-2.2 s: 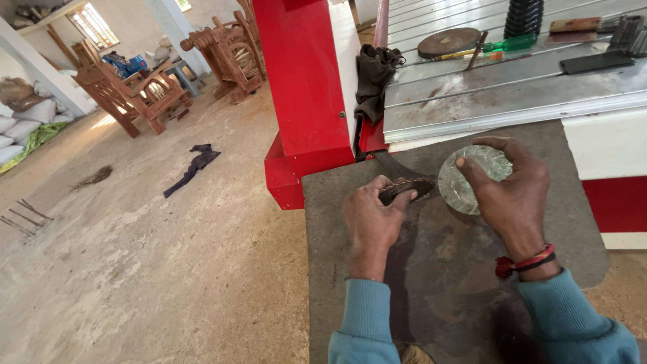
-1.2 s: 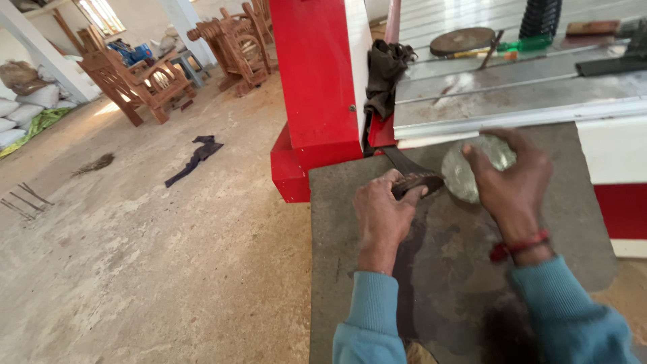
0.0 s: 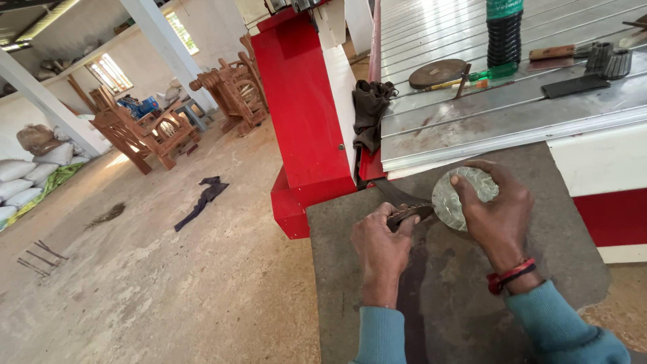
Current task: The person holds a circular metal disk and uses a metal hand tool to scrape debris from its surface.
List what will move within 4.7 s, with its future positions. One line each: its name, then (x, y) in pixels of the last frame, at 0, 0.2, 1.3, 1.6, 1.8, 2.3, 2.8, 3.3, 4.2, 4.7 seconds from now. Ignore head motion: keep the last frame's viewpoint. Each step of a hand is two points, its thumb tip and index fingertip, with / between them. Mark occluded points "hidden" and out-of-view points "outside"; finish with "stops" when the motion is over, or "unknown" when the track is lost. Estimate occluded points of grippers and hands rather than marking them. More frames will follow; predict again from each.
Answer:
shiny silver metal disk: (466, 198) (456, 182) (468, 201) (468, 198) (457, 183) (467, 199) (457, 187) (467, 198) (453, 185) (465, 196)
right hand: (455, 179)/(469, 164) (447, 164)/(460, 151) (460, 178)/(472, 164) (460, 177)/(473, 163) (451, 164)/(464, 152) (460, 177)/(473, 163) (452, 168)/(464, 157) (460, 174)/(473, 161) (448, 163)/(458, 152) (459, 174)/(473, 162)

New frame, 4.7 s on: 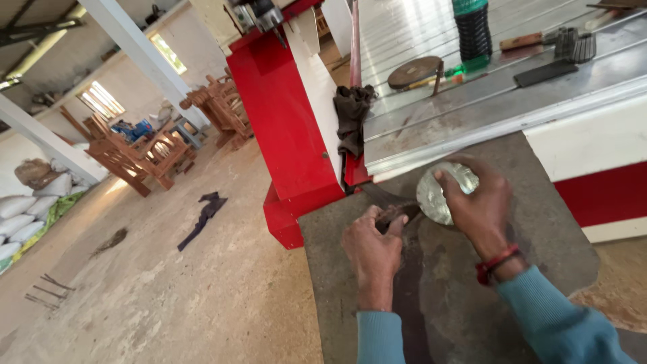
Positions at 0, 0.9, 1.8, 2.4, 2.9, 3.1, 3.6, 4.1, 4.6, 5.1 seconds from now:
shiny silver metal disk: (448, 193) (437, 182) (443, 189) (446, 189) (437, 181) (445, 192) (434, 181) (446, 196) (437, 179) (444, 189)
left hand: (404, 218)/(388, 217) (405, 220)/(393, 223) (405, 224)/(392, 230) (402, 217)/(386, 218) stops
right hand: (440, 172)/(452, 159) (428, 161)/(439, 148) (434, 169)/(445, 157) (438, 168)/(450, 155) (428, 162)/(439, 149) (436, 169)/(447, 155) (427, 162)/(436, 149) (438, 174)/(450, 159) (430, 159)/(440, 147) (435, 168)/(445, 154)

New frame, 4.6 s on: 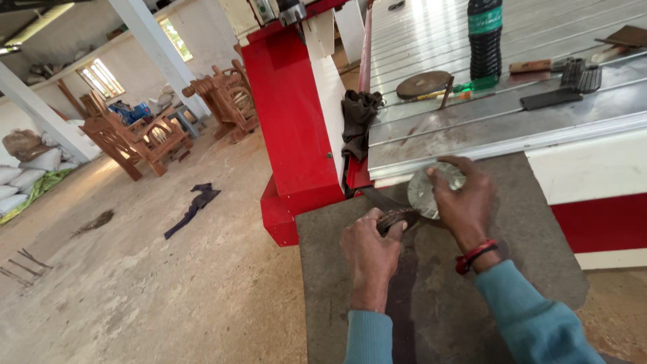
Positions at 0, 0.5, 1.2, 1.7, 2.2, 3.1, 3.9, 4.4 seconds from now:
shiny silver metal disk: (438, 190) (444, 201) (444, 201) (445, 197) (442, 194) (449, 199) stops
right hand: (433, 170)/(443, 160) (437, 179)/(447, 167) (437, 179)/(449, 165) (439, 176)/(449, 168) (436, 173)/(446, 162) (444, 178)/(454, 168) (441, 175)/(452, 166) (442, 182)/(453, 171)

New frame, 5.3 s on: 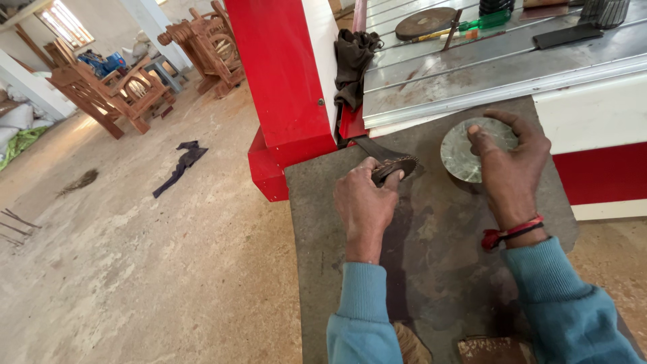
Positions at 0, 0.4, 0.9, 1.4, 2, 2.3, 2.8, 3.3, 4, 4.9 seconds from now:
shiny silver metal disk: (479, 150) (476, 160) (474, 157) (461, 154) (455, 154) (468, 152) (457, 157) (447, 139) (440, 135) (442, 143)
left hand: (398, 175)/(388, 178) (401, 174)/(388, 176) (399, 171)/(386, 167) (397, 172)/(389, 164) (398, 173)/(388, 166) (398, 172)/(389, 164) (400, 171)/(391, 165) (399, 175)/(389, 172) (398, 172)/(387, 166) (401, 175)/(390, 173)
right hand: (472, 131)/(484, 116) (468, 140)/(478, 127) (463, 139)/(475, 123) (446, 139)/(461, 122) (439, 138)/(454, 123) (457, 129)/(468, 116) (445, 137)/(456, 124) (440, 118)/(451, 107) (434, 115)/(447, 104) (438, 123)/(449, 113)

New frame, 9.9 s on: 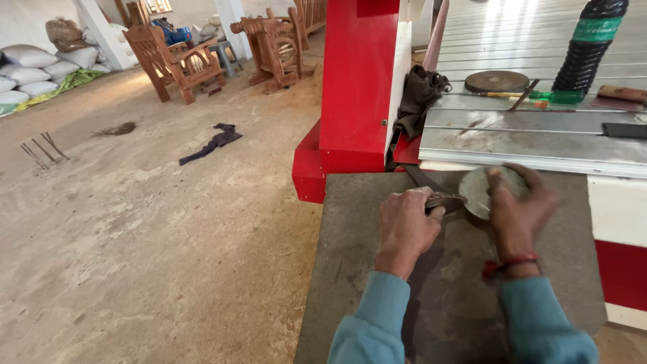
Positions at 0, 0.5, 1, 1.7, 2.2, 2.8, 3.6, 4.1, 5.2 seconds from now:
shiny silver metal disk: (493, 193) (518, 219) (481, 245) (473, 247) (477, 240) (499, 205) (497, 211) (485, 194) (494, 215)
dark round toothed metal tool: (443, 202) (438, 202) (443, 200) (442, 200) (439, 198) (440, 200) (439, 208) (438, 208) (434, 215)
left hand: (442, 211)/(433, 205) (438, 209)/(429, 199) (441, 205)/(435, 205) (445, 204)/(437, 189) (439, 206)/(431, 189) (439, 207)/(430, 189) (440, 212)/(428, 200) (439, 212)/(426, 209) (438, 218)/(426, 215)
right hand: (494, 170)/(508, 163) (515, 198)/(516, 188) (470, 220)/(466, 199) (461, 222)/(464, 207) (464, 221)/(466, 199) (488, 190)/(503, 176) (488, 184)/(503, 174) (484, 174)/(500, 168) (496, 192)/(507, 185)

